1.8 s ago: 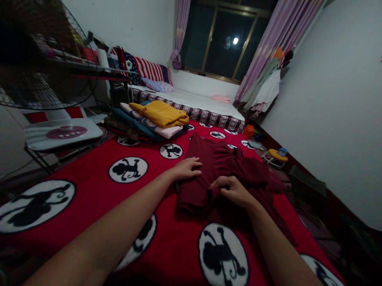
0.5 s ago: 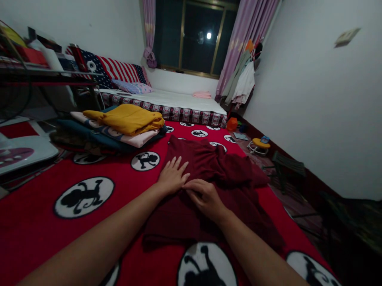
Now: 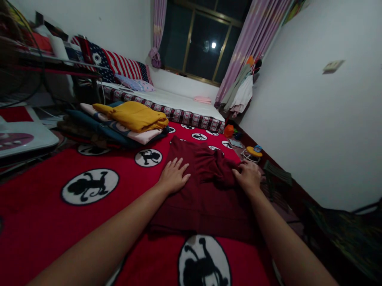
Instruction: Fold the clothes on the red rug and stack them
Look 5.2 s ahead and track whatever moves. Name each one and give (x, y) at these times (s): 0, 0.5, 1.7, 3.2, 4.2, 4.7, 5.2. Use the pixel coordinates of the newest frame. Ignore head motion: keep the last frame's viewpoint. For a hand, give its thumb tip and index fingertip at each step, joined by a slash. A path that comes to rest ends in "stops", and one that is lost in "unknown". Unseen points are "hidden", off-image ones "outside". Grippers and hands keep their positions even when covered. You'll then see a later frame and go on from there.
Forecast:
left hand: (190, 175)/(188, 164) (186, 165)/(183, 155) (142, 138)/(144, 138) (206, 152)/(202, 150) (150, 161)/(153, 161) (141, 147)/(135, 149) (194, 177)/(195, 168)
right hand: (236, 167)/(239, 166) (240, 137)/(240, 140) (209, 159)/(203, 160) (178, 185)/(179, 178) (194, 169)/(192, 167) (202, 162)/(199, 162) (218, 160)/(217, 159)

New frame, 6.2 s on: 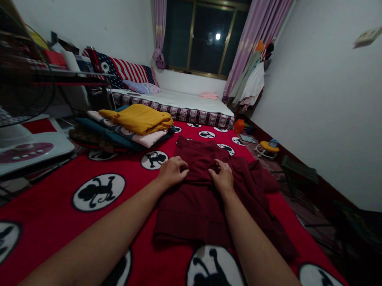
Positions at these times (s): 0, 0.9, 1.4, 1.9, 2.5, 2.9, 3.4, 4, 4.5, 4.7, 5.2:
maroon sweatshirt: (215, 189) (213, 190) (212, 189) (213, 192) (215, 190) (218, 190) (211, 189) (199, 188) stops
left hand: (188, 169)/(188, 169) (181, 160)/(186, 156) (187, 164)/(188, 159) (197, 171)/(192, 157) (196, 180)/(192, 164) unknown
right hand: (211, 169)/(213, 160) (203, 161)/(201, 153) (189, 174)/(189, 164) (200, 167)/(208, 159) (259, 174)/(260, 165) (259, 177)/(263, 178) unknown

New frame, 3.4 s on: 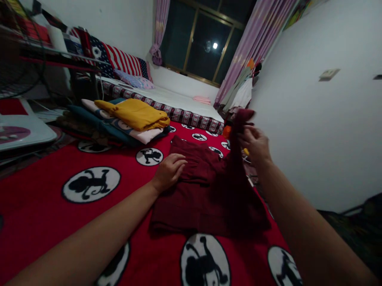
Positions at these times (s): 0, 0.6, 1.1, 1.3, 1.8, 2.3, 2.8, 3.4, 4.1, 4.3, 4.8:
maroon sweatshirt: (202, 187) (193, 185) (192, 185) (192, 184) (191, 184) (187, 185) (186, 187) stops
left hand: (185, 168)/(188, 165) (184, 177)/(191, 170) (186, 171)/(188, 170) (184, 164)/(187, 164) (172, 155)/(173, 162) (177, 149)/(181, 147) (204, 151)/(201, 150) (200, 147)/(201, 148) (216, 150)/(215, 151) (212, 149)/(210, 146) (203, 162)/(203, 162)

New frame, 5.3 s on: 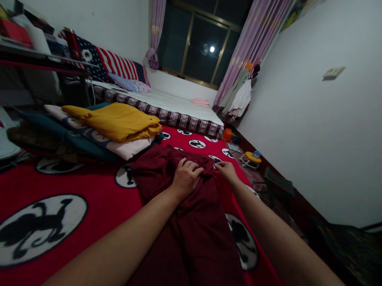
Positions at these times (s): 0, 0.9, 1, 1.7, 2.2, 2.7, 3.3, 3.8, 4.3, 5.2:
maroon sweatshirt: (185, 211) (185, 207) (184, 207) (181, 213) (184, 210) (185, 209) (180, 217) (179, 215) (180, 216) (187, 208)
left hand: (201, 175)/(204, 171) (190, 166)/(192, 164) (191, 165)/(192, 163) (185, 162)/(187, 161) (197, 187)/(203, 187) (162, 175)/(165, 176) (190, 169)/(192, 171) (204, 161)/(204, 160) (217, 163)/(210, 160) (212, 258)/(220, 247)
right hand: (214, 165)/(214, 168) (218, 162)/(213, 160) (219, 161)/(215, 160) (197, 182)/(198, 169) (205, 186)/(203, 177) (232, 185)/(227, 186) (208, 226)/(210, 225) (217, 235)/(218, 237) (218, 236)/(217, 234) (226, 223)/(228, 221)

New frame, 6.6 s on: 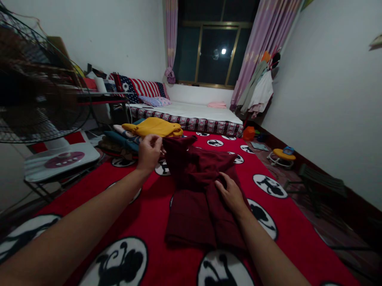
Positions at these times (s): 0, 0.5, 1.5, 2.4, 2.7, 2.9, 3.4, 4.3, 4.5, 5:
maroon sweatshirt: (204, 195) (203, 198) (205, 197) (201, 187) (200, 185) (201, 184) (201, 182) (201, 181) (201, 183) (202, 186)
left hand: (162, 141)/(163, 141) (159, 179)/(164, 173) (213, 173)/(218, 169) (212, 175)/(213, 171) (212, 174)/(213, 171) (212, 175)/(212, 172) (209, 178)/(210, 174) (209, 175)/(211, 173) (208, 169)/(210, 167) (205, 162)/(207, 161)
right hand: (217, 181)/(218, 173) (210, 188)/(210, 179) (216, 185)/(217, 191) (222, 165)/(218, 162) (223, 163)/(218, 160) (212, 151)/(209, 148) (191, 154)/(190, 156) (206, 150)/(203, 146) (228, 156)/(225, 150) (238, 163)/(239, 160)

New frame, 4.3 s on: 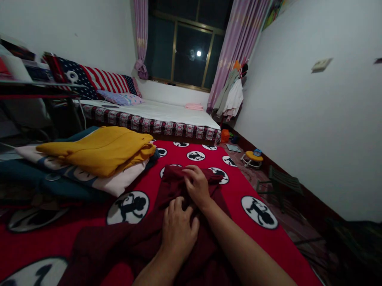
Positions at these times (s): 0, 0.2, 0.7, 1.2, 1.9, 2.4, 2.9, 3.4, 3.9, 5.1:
maroon sweatshirt: (182, 226) (182, 229) (184, 234) (186, 236) (188, 241) (188, 238) (188, 239) (188, 238) (188, 239) (193, 239)
left hand: (193, 214)/(195, 208) (191, 207)/(194, 201) (186, 198)/(189, 194) (192, 199)/(194, 195) (210, 230)/(216, 230) (221, 235)/(223, 236) (209, 210)/(208, 212) (186, 190)/(184, 191) (174, 190)/(177, 187) (208, 228)/(197, 192)
right hand: (188, 175)/(183, 169) (214, 180)/(210, 172) (226, 188)/(226, 182) (226, 188)/(226, 182) (228, 184)/(229, 181) (217, 176)/(220, 183) (218, 176)/(217, 174) (217, 176)/(218, 177) (219, 180)/(214, 178) (220, 181)/(222, 183)

